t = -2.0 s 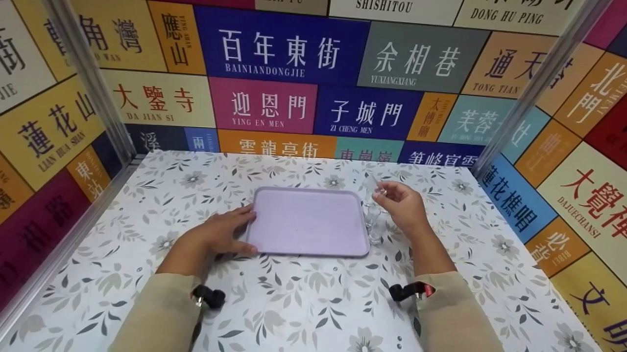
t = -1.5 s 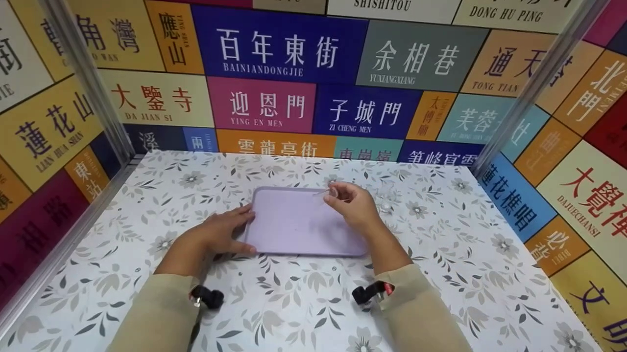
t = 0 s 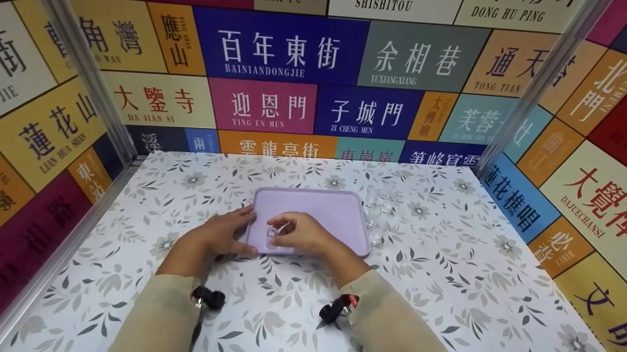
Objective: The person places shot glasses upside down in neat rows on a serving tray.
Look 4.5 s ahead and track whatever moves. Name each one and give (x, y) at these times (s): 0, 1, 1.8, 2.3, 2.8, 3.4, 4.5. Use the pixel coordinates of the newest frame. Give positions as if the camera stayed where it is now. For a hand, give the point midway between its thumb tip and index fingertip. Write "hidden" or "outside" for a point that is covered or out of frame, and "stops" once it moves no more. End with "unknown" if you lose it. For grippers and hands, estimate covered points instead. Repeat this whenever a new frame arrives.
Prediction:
right hand: (276, 228) (338, 203) (385, 199) (400, 195) (397, 198) (394, 202) (401, 194)

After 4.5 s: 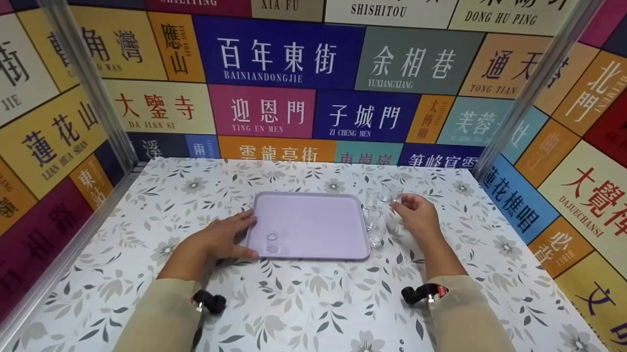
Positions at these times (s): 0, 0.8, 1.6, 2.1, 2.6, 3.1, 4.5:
clear shot glass: (390, 199) (375, 189) (327, 199) (306, 217) (297, 232) (294, 241) (295, 242)
right hand: (400, 196) (384, 184) (332, 195) (309, 209) (299, 223) (297, 229) (363, 180)

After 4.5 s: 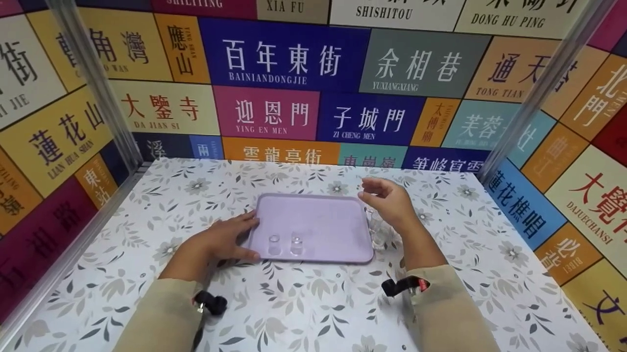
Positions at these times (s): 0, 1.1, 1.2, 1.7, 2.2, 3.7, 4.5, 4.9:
clear shot glass: (388, 201) (388, 201) (388, 201) (388, 201) (387, 199) (382, 192) (361, 186) (344, 189)
right hand: (366, 183) (400, 179) (401, 181) (398, 189) (395, 192) (394, 187) (365, 185) (351, 189)

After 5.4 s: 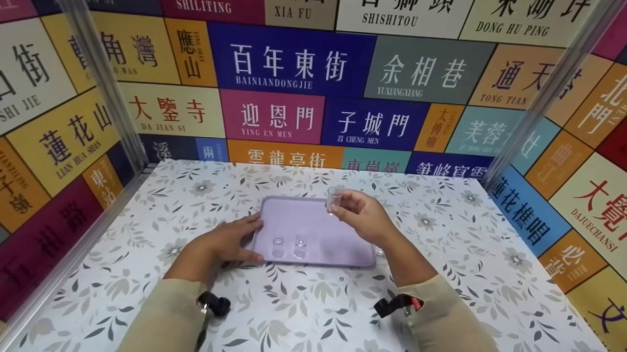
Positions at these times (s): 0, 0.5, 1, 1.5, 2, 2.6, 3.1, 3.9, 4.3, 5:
clear shot glass: (334, 197) (327, 202) (325, 205) (326, 219) (318, 237) (314, 245) stops
right hand: (337, 198) (333, 202) (334, 199) (328, 213) (321, 231) (317, 238) (319, 232) (365, 217) (384, 218) (388, 232)

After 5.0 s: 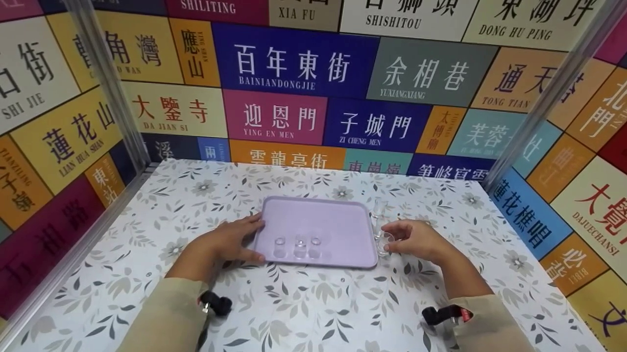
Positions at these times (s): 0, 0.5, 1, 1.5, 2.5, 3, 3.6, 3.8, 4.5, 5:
clear shot glass: (386, 244) (386, 243) (387, 244) (386, 235) (374, 213) (359, 206) (340, 201) (340, 203) (336, 212) (335, 227)
right hand: (389, 234) (388, 244) (389, 247) (388, 238) (374, 216) (360, 211) (347, 206) (350, 206) (347, 208) (341, 219)

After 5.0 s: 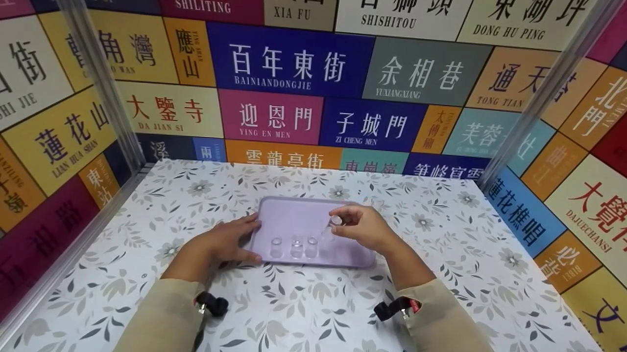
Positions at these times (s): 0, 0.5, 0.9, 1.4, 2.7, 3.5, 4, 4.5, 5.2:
clear shot glass: (331, 227) (328, 243) stops
clear shot glass: (377, 227) (377, 227) (377, 227) (377, 227) (377, 227) (377, 227) (377, 228) (379, 224) (377, 210)
right hand: (337, 219) (331, 234) (330, 238) (337, 221) (391, 204) (382, 223) (380, 226) (382, 219) (382, 209)

